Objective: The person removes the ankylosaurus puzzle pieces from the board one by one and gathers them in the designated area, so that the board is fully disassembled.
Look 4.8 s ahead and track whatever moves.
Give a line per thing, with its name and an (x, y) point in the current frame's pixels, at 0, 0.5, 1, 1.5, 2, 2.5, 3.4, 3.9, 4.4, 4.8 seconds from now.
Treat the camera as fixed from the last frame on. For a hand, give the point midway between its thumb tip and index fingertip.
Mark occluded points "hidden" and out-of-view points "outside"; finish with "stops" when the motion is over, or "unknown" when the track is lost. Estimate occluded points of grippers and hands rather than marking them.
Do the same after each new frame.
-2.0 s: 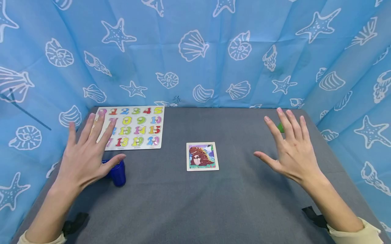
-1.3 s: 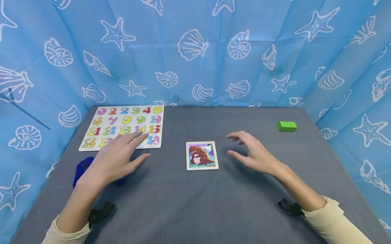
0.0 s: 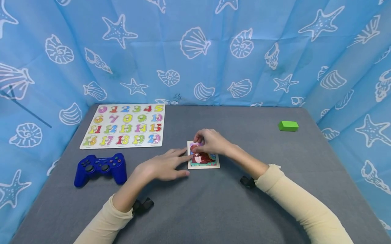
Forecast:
pink puzzle corner piece with red tail club: (194, 148) (195, 147) (194, 147) (194, 147) (194, 147) (194, 147) (215, 139) (226, 140) stops
right hand: (198, 147) (198, 148) (198, 148) (198, 148) (198, 147) (198, 146) (217, 137) (229, 139) stops

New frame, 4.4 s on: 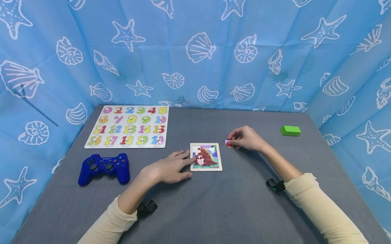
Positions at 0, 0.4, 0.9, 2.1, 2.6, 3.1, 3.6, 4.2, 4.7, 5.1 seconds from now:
lilac puzzle edge piece with brown spikes: (205, 149) (205, 149) (205, 149) (204, 148) (204, 147) (205, 147) (207, 147) (218, 144) (237, 141) (240, 143)
right hand: (232, 142) (229, 142) (217, 146) (204, 150) (203, 150) (204, 150) (207, 152) (219, 146) (239, 142) (242, 142)

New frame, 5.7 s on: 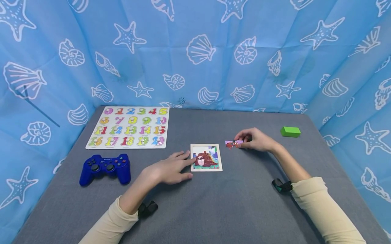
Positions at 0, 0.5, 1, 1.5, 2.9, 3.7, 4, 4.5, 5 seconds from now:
puzzle corner piece with green leaf: (213, 150) (213, 150) (213, 150) (212, 150) (213, 148) (227, 144) (240, 142) (249, 144) (250, 143)
right hand: (241, 144) (239, 143) (225, 146) (215, 151) (215, 149) (231, 144) (244, 141) (252, 142) (254, 142)

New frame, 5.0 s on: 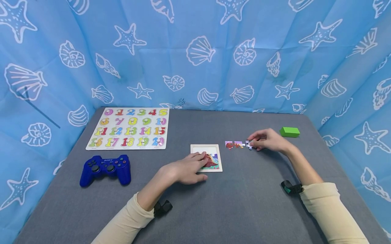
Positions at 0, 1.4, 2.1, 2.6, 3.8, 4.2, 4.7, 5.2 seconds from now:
blue puzzle edge piece with dinosaur head: hidden hidden hidden (198, 158) (198, 156) (199, 155) (211, 151) (229, 146)
left hand: (212, 169) (212, 167) (213, 169) (209, 178) stops
right hand: (254, 143) (235, 145) (214, 151) (200, 154) (200, 157) (203, 155) (213, 151) (232, 147)

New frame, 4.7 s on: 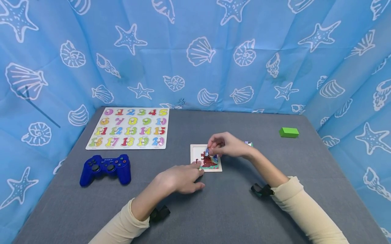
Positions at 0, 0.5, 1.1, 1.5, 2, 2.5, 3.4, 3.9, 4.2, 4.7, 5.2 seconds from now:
blue puzzle edge piece with dinosaur head: (211, 151) (228, 146) (230, 154) stops
right hand: (213, 151) (232, 147) (234, 153) (233, 154) (228, 153) (217, 154) (209, 156) (209, 157) (209, 156) (208, 156) (217, 155)

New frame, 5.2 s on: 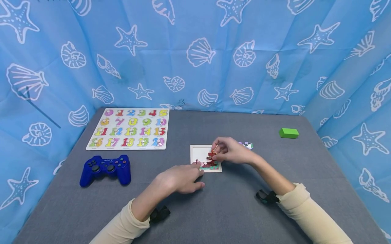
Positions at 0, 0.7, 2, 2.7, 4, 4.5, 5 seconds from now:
red-brown dinosaur body puzzle piece: (212, 155) (233, 155) (240, 155) hidden hidden hidden hidden
right hand: (216, 155) (239, 153) (244, 151) (229, 152) (215, 159) stops

